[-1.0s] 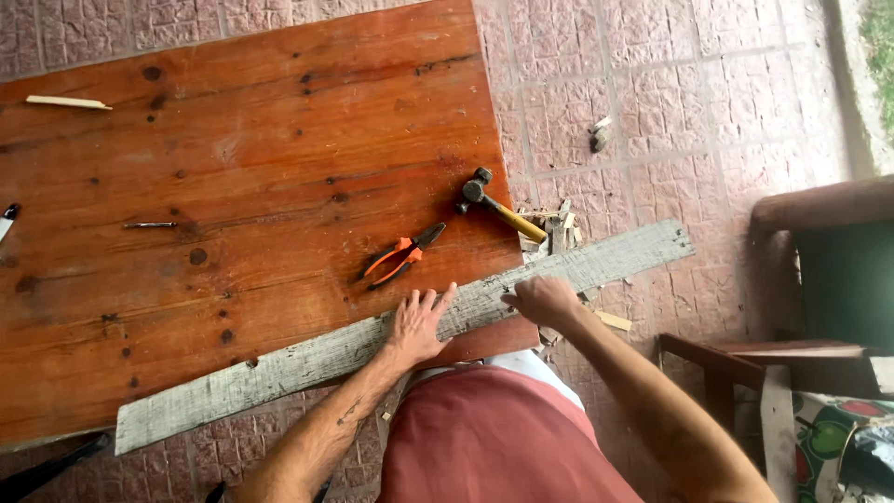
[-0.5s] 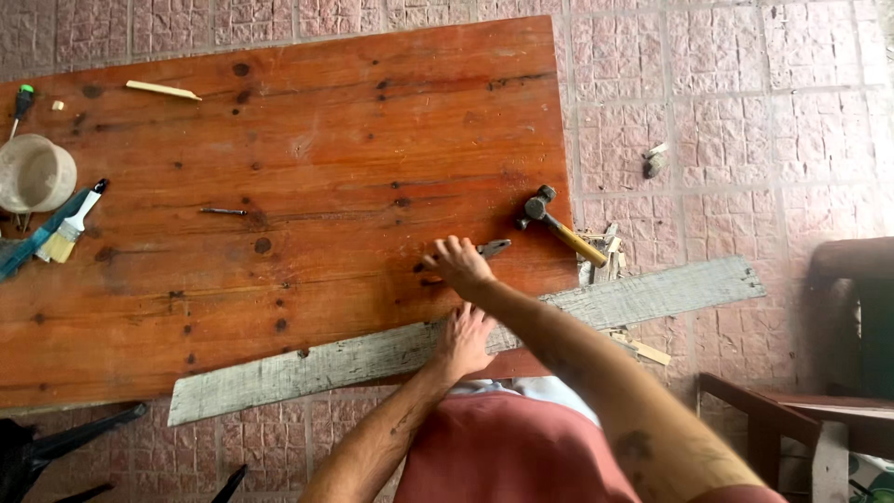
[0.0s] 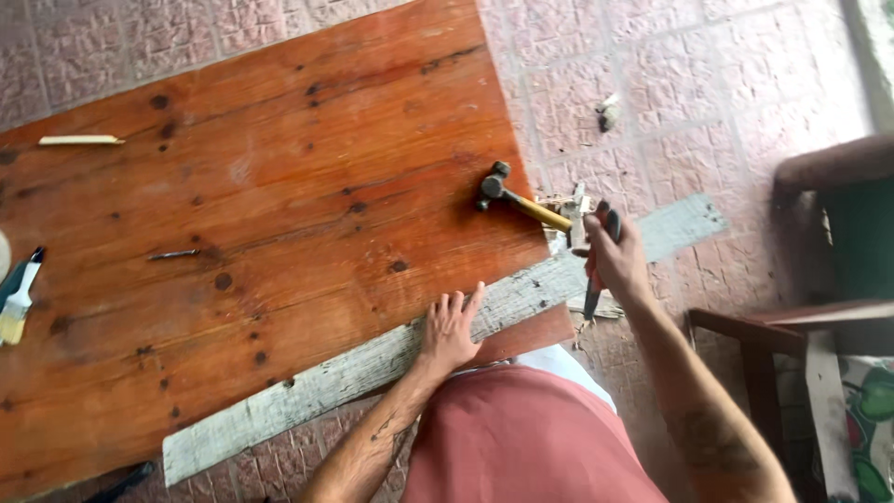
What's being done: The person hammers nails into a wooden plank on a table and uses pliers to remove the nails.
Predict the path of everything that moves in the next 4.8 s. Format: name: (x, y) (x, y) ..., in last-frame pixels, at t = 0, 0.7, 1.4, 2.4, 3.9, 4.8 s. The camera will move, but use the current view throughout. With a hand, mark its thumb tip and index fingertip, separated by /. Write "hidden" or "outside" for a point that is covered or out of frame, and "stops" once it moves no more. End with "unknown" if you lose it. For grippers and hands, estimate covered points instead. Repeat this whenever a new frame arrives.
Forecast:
orange-handled pliers: (599, 265) (617, 305) (607, 303) (584, 313) (706, 302) (605, 333)
left hand: (481, 342)/(481, 282) (477, 345)/(479, 285) (478, 344)/(482, 284) (489, 344)/(483, 284) (483, 343)/(481, 284) (461, 362)/(464, 288)
right hand: (588, 217)/(589, 234) (685, 291)/(652, 273) (681, 296)/(648, 277) (596, 332)/(598, 306) (683, 309)/(684, 319) (588, 352)/(599, 352)

